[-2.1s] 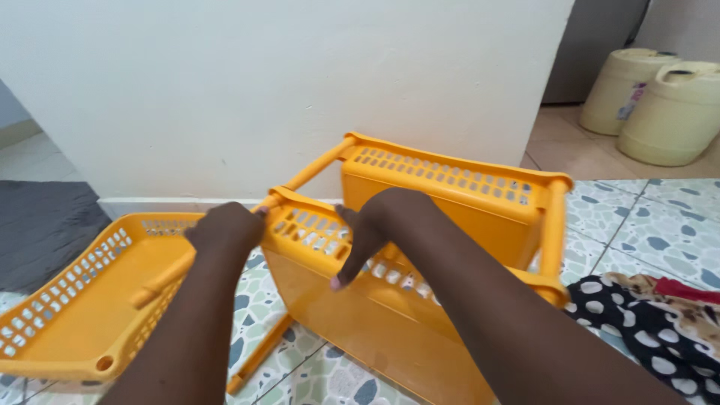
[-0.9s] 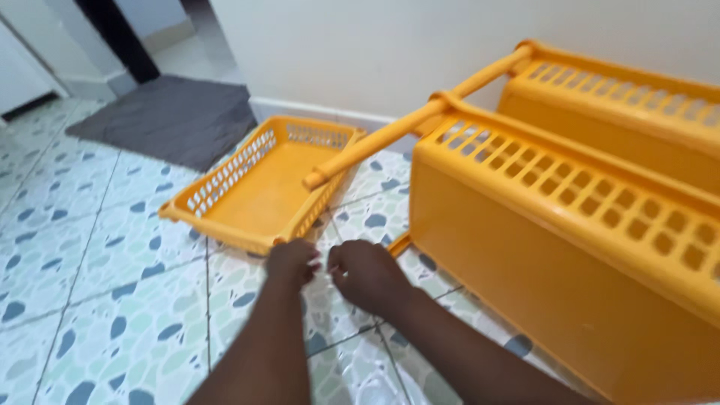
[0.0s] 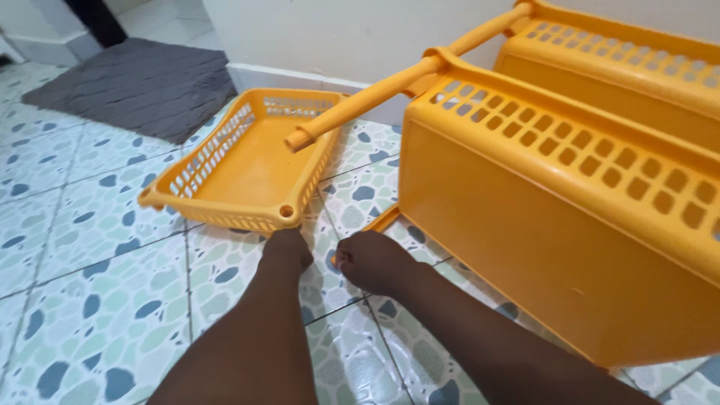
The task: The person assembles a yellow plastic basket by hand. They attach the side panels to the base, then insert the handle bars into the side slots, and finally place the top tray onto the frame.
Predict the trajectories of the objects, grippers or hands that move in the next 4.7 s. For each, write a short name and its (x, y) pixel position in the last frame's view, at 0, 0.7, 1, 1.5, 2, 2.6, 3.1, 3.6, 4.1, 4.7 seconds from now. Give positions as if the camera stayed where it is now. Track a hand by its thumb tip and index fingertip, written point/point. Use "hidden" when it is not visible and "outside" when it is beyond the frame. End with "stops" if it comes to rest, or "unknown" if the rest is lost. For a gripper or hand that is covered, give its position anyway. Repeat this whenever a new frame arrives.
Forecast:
yellow plastic basket rack: (562, 152) (562, 152) (562, 152) (562, 152) (513, 125) (532, 105) stops
yellow plastic rod: (288, 237) (341, 241) (396, 218) (549, 177) (540, 120) (566, 129) (656, 51) outside (640, 267) (631, 254)
yellow perforated plastic tray: (257, 163) (366, 180) stops
left hand: (304, 252)/(302, 240) (334, 241)/(317, 233) (389, 135)/(362, 153) (659, 139)/(592, 169) (568, 124)/(526, 145) (543, 45)/(529, 65) (563, 26)/(551, 26) outside (609, 97)/(614, 73) (604, 128)/(613, 102)
right hand: (342, 265)/(346, 265) (353, 223)/(357, 219) (424, 133)/(432, 117) (579, 302)/(601, 180) (562, 231)/(554, 164) (632, 114)/(654, 30) outside outside (680, 187)/(638, 197) (682, 163)/(662, 183)

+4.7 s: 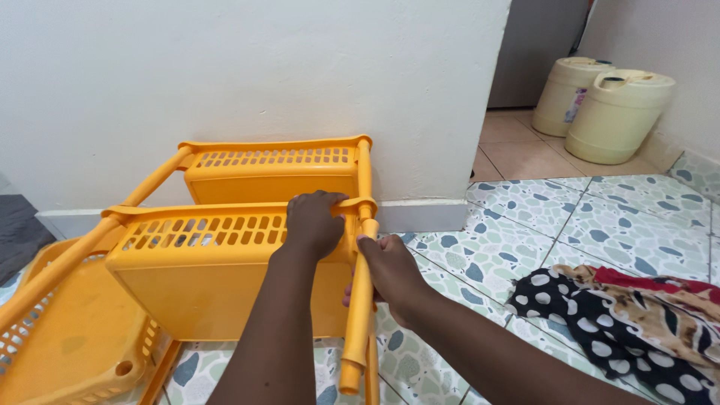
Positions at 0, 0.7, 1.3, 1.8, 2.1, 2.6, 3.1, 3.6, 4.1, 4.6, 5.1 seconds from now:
yellow plastic basket rack: (248, 225) (239, 229) (241, 228) (244, 227) (246, 217) (263, 209) (254, 226) (247, 230) (245, 231) (238, 227) (227, 238)
yellow plastic rod: (360, 304) (363, 300) (367, 297) (357, 293) (352, 284) (351, 264) (347, 293) (351, 298) (362, 293) (357, 287) (371, 278)
left hand: (341, 216)/(344, 198) (344, 220)/(344, 200) (354, 207)/(346, 200) (363, 210)/(343, 205) (365, 214)/(339, 200) (364, 201)/(341, 205) (371, 216)/(338, 203) (372, 226)/(342, 208) (352, 194)/(341, 210) (344, 194)/(337, 211) (342, 193)/(337, 208)
right hand: (360, 237)/(368, 248) (358, 237)/(369, 246) (362, 224)/(351, 243) (360, 227)/(346, 246) (356, 229)/(340, 257) (355, 245)/(343, 257) (346, 238)/(347, 264) (351, 237)/(346, 262) (356, 261)/(348, 286) (349, 255)/(351, 285) (366, 249)/(359, 272)

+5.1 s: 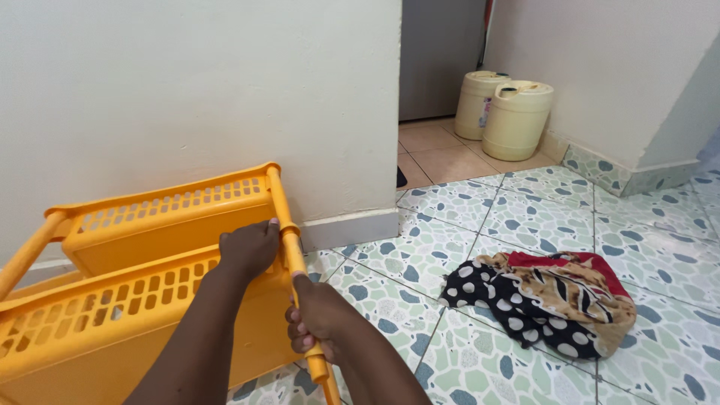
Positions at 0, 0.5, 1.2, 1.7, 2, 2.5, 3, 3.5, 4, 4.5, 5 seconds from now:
yellow plastic basket rack: (146, 287) (156, 284) (156, 281) (156, 279) (188, 270) (198, 264) (204, 262) (208, 255) (203, 251) (201, 255) (206, 258)
yellow plastic rod: (305, 304) (305, 308) (308, 309) (310, 314) (323, 326) (325, 319) (332, 297) (317, 291) stops
left hand: (274, 221)/(273, 235) (280, 222)/(276, 235) (288, 221)/(287, 229) (314, 234)/(291, 239) (335, 240)/(310, 233) (335, 235)/(316, 215) (229, 257)/(154, 258) (215, 277)/(101, 311) (218, 270)/(106, 300) (218, 270)/(108, 302) (222, 281)/(112, 300)
right hand: (299, 275)/(294, 299) (296, 276)/(297, 298) (296, 251)/(304, 284) (302, 250)/(300, 280) (317, 255)/(329, 271) (313, 271)/(323, 278) (319, 254)/(330, 264) (239, 311)/(252, 237) (236, 297)/(242, 234) (234, 297)/(237, 237) (235, 297)/(255, 240)

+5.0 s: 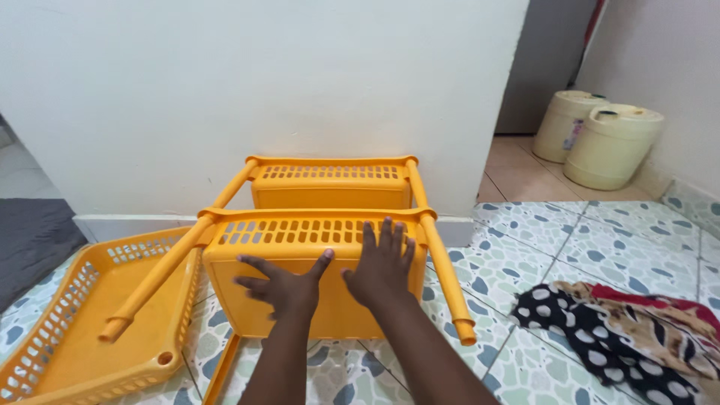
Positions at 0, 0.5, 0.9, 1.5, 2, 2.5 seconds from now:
left hand: (329, 254)/(242, 253) (408, 285)/(391, 221) (402, 280)/(395, 219) (399, 279)/(394, 218) stops
right hand: (342, 270)/(364, 222) (429, 240)/(425, 266) (426, 237)/(427, 254) (433, 227)/(432, 255) (425, 242)/(433, 258) (429, 254)/(443, 262)

